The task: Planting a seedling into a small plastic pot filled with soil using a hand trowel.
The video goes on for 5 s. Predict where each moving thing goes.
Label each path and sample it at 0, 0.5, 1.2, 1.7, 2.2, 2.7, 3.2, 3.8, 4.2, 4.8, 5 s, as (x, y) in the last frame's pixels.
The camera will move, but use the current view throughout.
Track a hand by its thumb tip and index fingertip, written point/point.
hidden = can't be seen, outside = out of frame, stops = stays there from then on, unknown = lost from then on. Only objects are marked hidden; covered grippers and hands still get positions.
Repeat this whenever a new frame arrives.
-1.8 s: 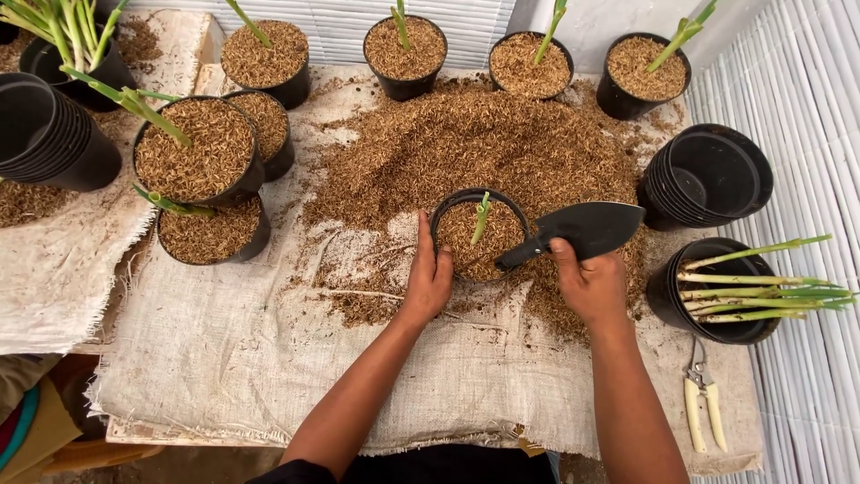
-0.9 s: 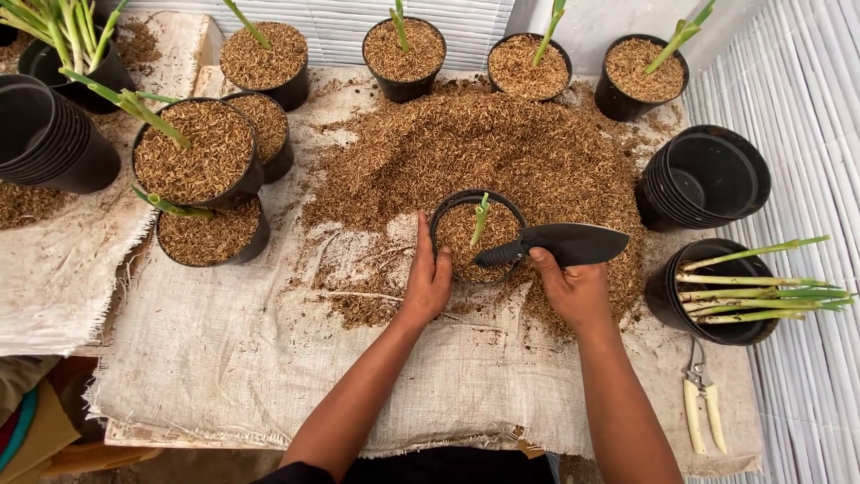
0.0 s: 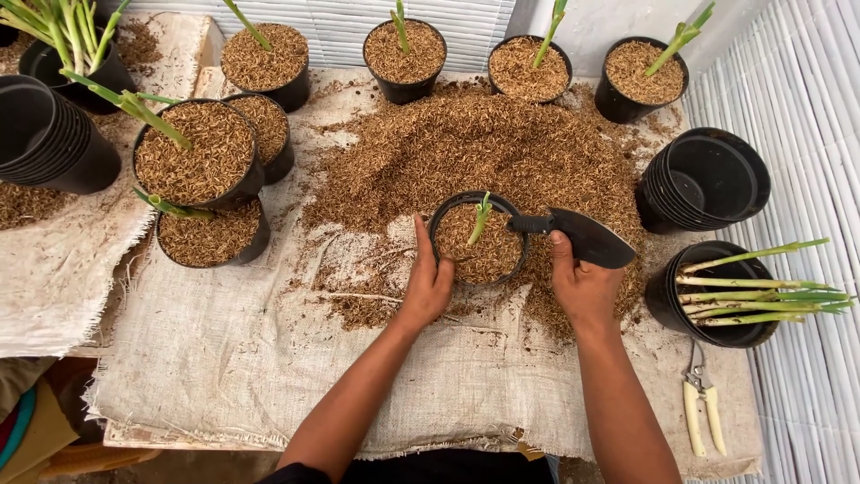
black hand trowel: (575, 234) (571, 239) (570, 198) (576, 238) (553, 254) (546, 230) (559, 234) (551, 209) (623, 208) (574, 219) (575, 220)
left hand: (445, 260)/(419, 214) (441, 246)/(425, 206) (442, 247)/(426, 207) (441, 246)/(425, 208) (443, 247)/(427, 208) (443, 245)/(426, 208) (453, 265)/(418, 237) (441, 242)/(411, 207) (448, 251)/(420, 215) stops
right hand: (553, 228)/(552, 258) (550, 252)/(552, 280) (574, 235)/(586, 218) (596, 280)/(610, 250) (561, 292)/(567, 278) (549, 253)/(556, 242) (580, 264)/(586, 246) (568, 253)/(575, 228) (574, 222)/(579, 218) (547, 226)/(546, 264) (552, 225)/(551, 266)

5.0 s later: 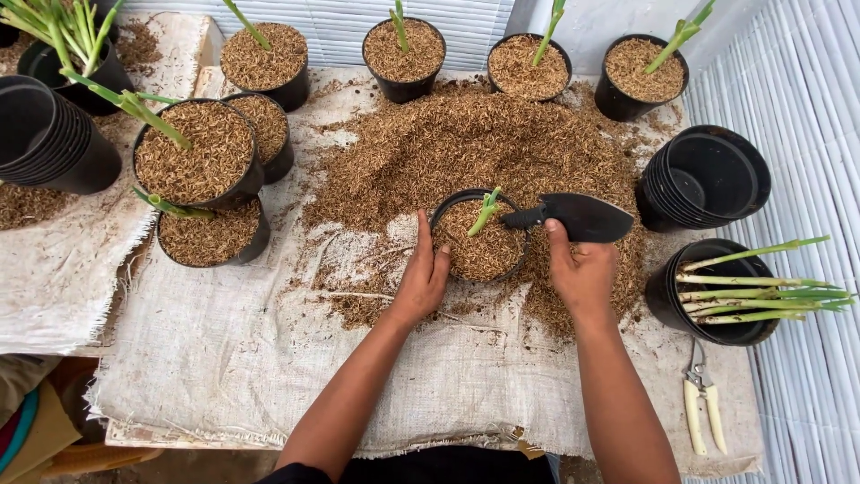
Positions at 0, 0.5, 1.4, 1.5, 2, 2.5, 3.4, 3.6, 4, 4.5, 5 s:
black hand trowel: (575, 218) (578, 228) (583, 233) (581, 233) (581, 219) (572, 222) (588, 234) (583, 238) (582, 239) (586, 234) (561, 234)
left hand: (444, 249)/(421, 211) (447, 252)/(423, 212) (445, 243)/(421, 207) (454, 258)/(418, 224) (447, 252)/(423, 215) (448, 252)/(422, 215) (448, 249)/(423, 211) (448, 247)/(423, 209) (448, 246)/(423, 208) (458, 259)/(421, 229) (439, 240)/(420, 210)
right hand: (552, 223)/(552, 265) (554, 246)/(550, 260) (560, 247)/(562, 277) (558, 239)/(563, 272) (559, 225)/(551, 248) (547, 226)/(536, 251) (567, 243)/(555, 261) (562, 251)/(551, 267) (569, 248)/(560, 265) (566, 240)/(558, 265) (540, 245)/(538, 259)

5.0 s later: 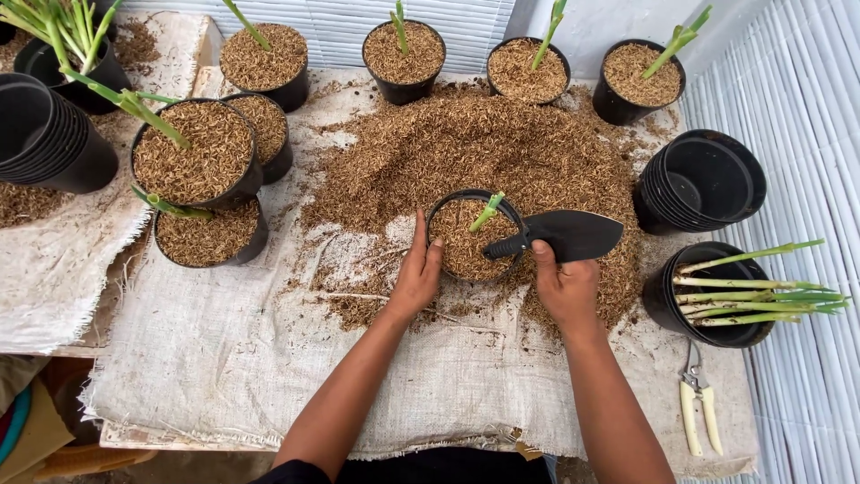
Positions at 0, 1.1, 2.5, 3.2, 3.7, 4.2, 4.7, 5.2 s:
black hand trowel: (559, 237) (562, 232) (571, 225) (543, 229) (557, 228) (544, 220) (642, 192) (579, 211)
left hand: (438, 242)/(420, 211) (461, 258)/(420, 210) (458, 251)/(413, 211) (472, 263)/(415, 213) (466, 263)/(421, 222) (463, 271)/(419, 207) (475, 275)/(420, 211) (470, 273)/(421, 209)
right hand: (539, 247)/(537, 261) (576, 273)/(587, 243) (587, 272)/(600, 260) (540, 261)/(551, 252) (576, 265)/(582, 251) (570, 267)/(581, 236) (582, 203)/(587, 191) (548, 211)/(541, 226)

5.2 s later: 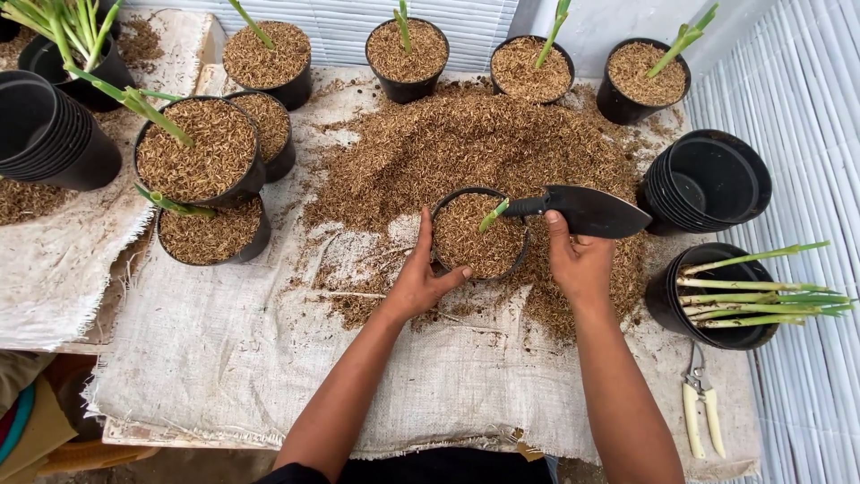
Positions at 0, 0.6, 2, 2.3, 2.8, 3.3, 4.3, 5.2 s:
black hand trowel: (583, 211) (581, 224) (583, 201) (591, 210) (625, 193) (559, 204) (550, 223) (548, 245)
left hand: (473, 273)/(423, 208) (472, 273)/(424, 209) (472, 271)/(423, 205) (473, 271)/(422, 206) (470, 268)/(421, 230) (441, 244)/(424, 209) (453, 261)/(421, 218) (465, 268)/(420, 225)
right hand: (552, 211)/(544, 226) (556, 242)/(559, 263) (554, 210)/(540, 230) (569, 218)/(552, 238) (564, 217)/(571, 208) (562, 240)/(572, 217) (549, 252)/(562, 238) (553, 278)/(558, 275)

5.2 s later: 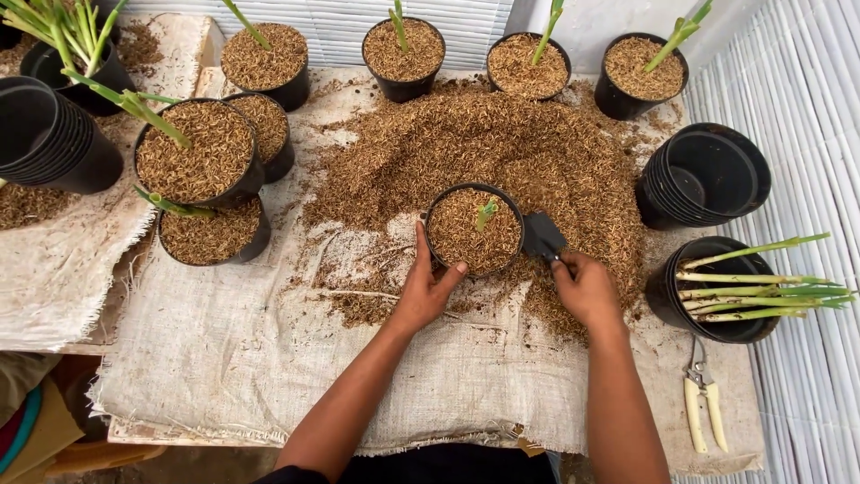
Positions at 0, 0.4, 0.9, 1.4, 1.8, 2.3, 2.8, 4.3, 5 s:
black hand trowel: (547, 241) (543, 219) (555, 225) (545, 209) (635, 216) (593, 216) (597, 221) (595, 219) (591, 226)
left hand: (463, 265)/(418, 222) (452, 257)/(424, 214) (459, 264)/(421, 216) (449, 252)/(419, 206) (471, 268)/(423, 211) (471, 269)/(421, 214) (472, 268)/(420, 213) (461, 265)/(427, 211) (460, 264)/(428, 210)
right hand: (552, 274)/(557, 271) (547, 246)/(552, 242) (579, 261)/(580, 246) (566, 256)/(572, 221) (580, 211)/(580, 194) (552, 219)/(547, 232) (568, 222)/(576, 228) (568, 217)/(569, 219) (559, 226)/(558, 229)

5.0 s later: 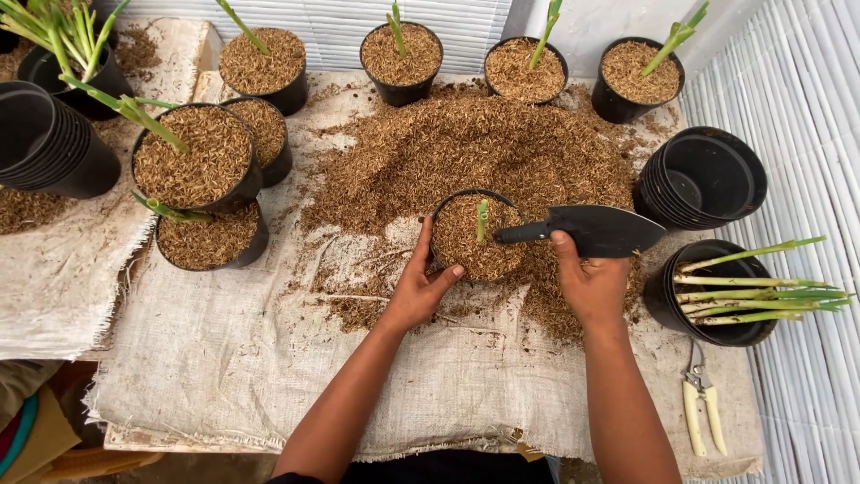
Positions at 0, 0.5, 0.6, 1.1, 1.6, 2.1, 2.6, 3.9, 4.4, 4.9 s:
black hand trowel: (589, 230) (610, 225) (603, 226) (579, 240) (600, 231) (608, 233) (584, 229) (600, 210) (559, 215) (569, 273)
left hand: (458, 268)/(426, 214) (459, 271)/(426, 218) (459, 271)/(424, 217) (458, 270)/(423, 217) (458, 269)/(425, 217) (445, 261)/(422, 218) (475, 278)/(425, 225) (452, 265)/(425, 220) stops
right hand: (556, 230)/(555, 233) (583, 238)/(574, 260) (577, 239)/(569, 262) (552, 251)/(552, 268) (570, 237)/(556, 260) (572, 236)/(560, 258) (553, 235)/(548, 254) (548, 233)/(554, 226) (565, 247)/(575, 221) (599, 307)/(600, 289)

